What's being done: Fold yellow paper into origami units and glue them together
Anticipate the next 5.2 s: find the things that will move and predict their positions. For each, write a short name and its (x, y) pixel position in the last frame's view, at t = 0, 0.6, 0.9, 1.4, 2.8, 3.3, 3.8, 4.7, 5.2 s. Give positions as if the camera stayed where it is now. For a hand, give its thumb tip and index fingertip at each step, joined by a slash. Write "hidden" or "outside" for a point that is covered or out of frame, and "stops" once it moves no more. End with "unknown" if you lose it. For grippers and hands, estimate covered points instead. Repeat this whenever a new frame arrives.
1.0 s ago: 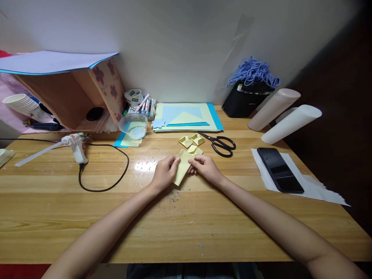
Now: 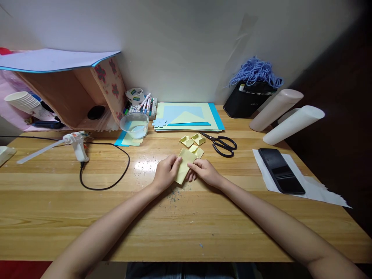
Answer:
yellow paper sheet: (185, 166) (186, 165) (186, 164) (186, 158) (189, 160) (188, 156) (186, 160) (179, 155) (185, 156)
left hand: (180, 160)/(179, 167) (182, 160)/(180, 168) (187, 165)/(188, 167) (187, 165)/(189, 170) (187, 169)/(189, 173) (190, 169)/(188, 170) (183, 170)/(189, 166) (177, 166)/(181, 163) (183, 164)/(184, 164)
right hand: (186, 164)/(189, 174) (190, 161)/(193, 168) (190, 161)/(193, 167) (191, 159)/(191, 165) (192, 158)/(192, 162) (192, 159)/(195, 164) (188, 169)/(185, 166) (201, 151)/(198, 152) (190, 163)/(188, 163)

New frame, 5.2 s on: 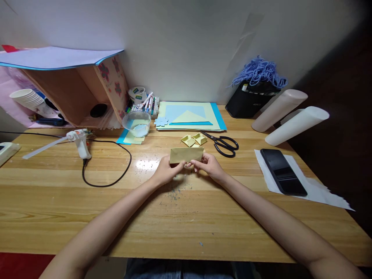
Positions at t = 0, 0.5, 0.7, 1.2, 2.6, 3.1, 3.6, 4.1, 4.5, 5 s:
left hand: (184, 163)/(185, 163) (179, 162)/(177, 166) (175, 159)/(173, 162) (174, 155)/(175, 147) (177, 152)/(182, 148) (176, 157)/(177, 145) (181, 158)/(180, 151) (182, 159)/(182, 152) (187, 167)/(189, 166) (186, 162)/(187, 162)
right hand: (191, 162)/(190, 162) (192, 161)/(192, 170) (193, 160)/(194, 169) (193, 158)/(191, 157) (191, 165)/(194, 168) (190, 165)/(193, 165) (196, 156)/(193, 159) (189, 171)/(188, 166) (190, 163)/(190, 162) (191, 162)/(191, 159)

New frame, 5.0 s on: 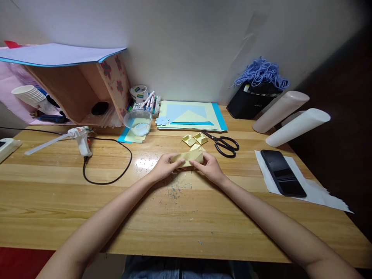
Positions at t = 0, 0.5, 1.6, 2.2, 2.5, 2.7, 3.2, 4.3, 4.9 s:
yellow paper sheet: (187, 159) (187, 161) (187, 164) (188, 164) (188, 165) (188, 165) (186, 162) (185, 162) (185, 166)
left hand: (186, 161)/(188, 161) (185, 162)/(185, 164) (184, 160)/(184, 161) (184, 159)/(183, 161) (184, 159)/(183, 162) (184, 159)/(183, 162) (182, 158)/(181, 161) (183, 158)/(179, 161) (184, 160)/(182, 165)
right hand: (191, 161)/(191, 158) (194, 157)/(196, 154) (193, 158)/(195, 158) (194, 157)/(194, 157) (194, 158)/(194, 156) (194, 158)/(194, 156) (194, 157)/(190, 157) (190, 160)/(190, 158) (192, 158)/(195, 166)

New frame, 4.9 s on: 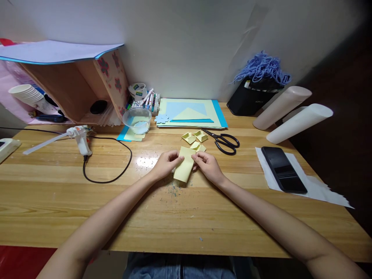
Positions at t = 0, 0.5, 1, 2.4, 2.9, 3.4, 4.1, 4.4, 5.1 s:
yellow paper sheet: (185, 164) (184, 165) (185, 166) (189, 156) (190, 155) (191, 153) stops
right hand: (192, 156)/(195, 163) (194, 155)/(196, 160) (197, 153)/(198, 162) (190, 159)/(192, 167) (189, 160)/(192, 171) (189, 160)/(190, 171) (187, 165)/(189, 173) (187, 171)/(186, 172) (189, 161)/(191, 168)

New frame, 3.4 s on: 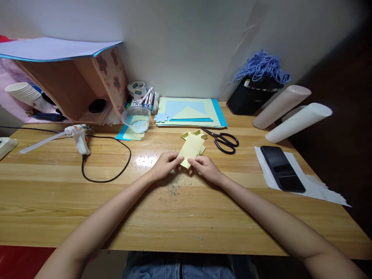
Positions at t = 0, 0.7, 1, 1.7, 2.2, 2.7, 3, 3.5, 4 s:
yellow paper sheet: (191, 152) (192, 152) (193, 152) (190, 151) (192, 150) (189, 148) (185, 146) (189, 151) (183, 147)
right hand: (188, 160)/(189, 170) (187, 165)/(188, 172) (186, 170)/(185, 172) (189, 160)/(190, 167) (191, 157)/(189, 161) (192, 155)/(192, 161) (197, 150)/(197, 153) (191, 158)/(192, 160) (197, 151)/(199, 156)

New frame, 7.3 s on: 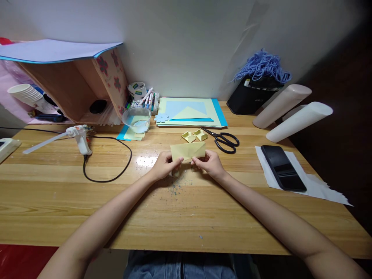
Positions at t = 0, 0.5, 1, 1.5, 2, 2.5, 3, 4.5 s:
yellow paper sheet: (188, 152) (176, 150) (181, 155) (188, 156) (186, 157) (185, 155) (179, 156) (181, 151)
folded yellow origami unit: (196, 147) (196, 147) (196, 147) (196, 147) (196, 147) (196, 147) (196, 139) (197, 139)
left hand: (183, 159)/(178, 168) (173, 156)/(165, 164) (176, 153)/(172, 160) (184, 163)/(193, 153) (188, 171)/(182, 166) (184, 169)/(181, 170) (182, 168)/(179, 169) (178, 157)/(172, 160)
right hand: (192, 159)/(194, 158) (199, 149)/(199, 151) (191, 159)/(192, 156) (191, 159)/(197, 154) (194, 156)/(193, 154) (194, 155)/(188, 152) (190, 168)/(187, 162) (193, 156)/(193, 153)

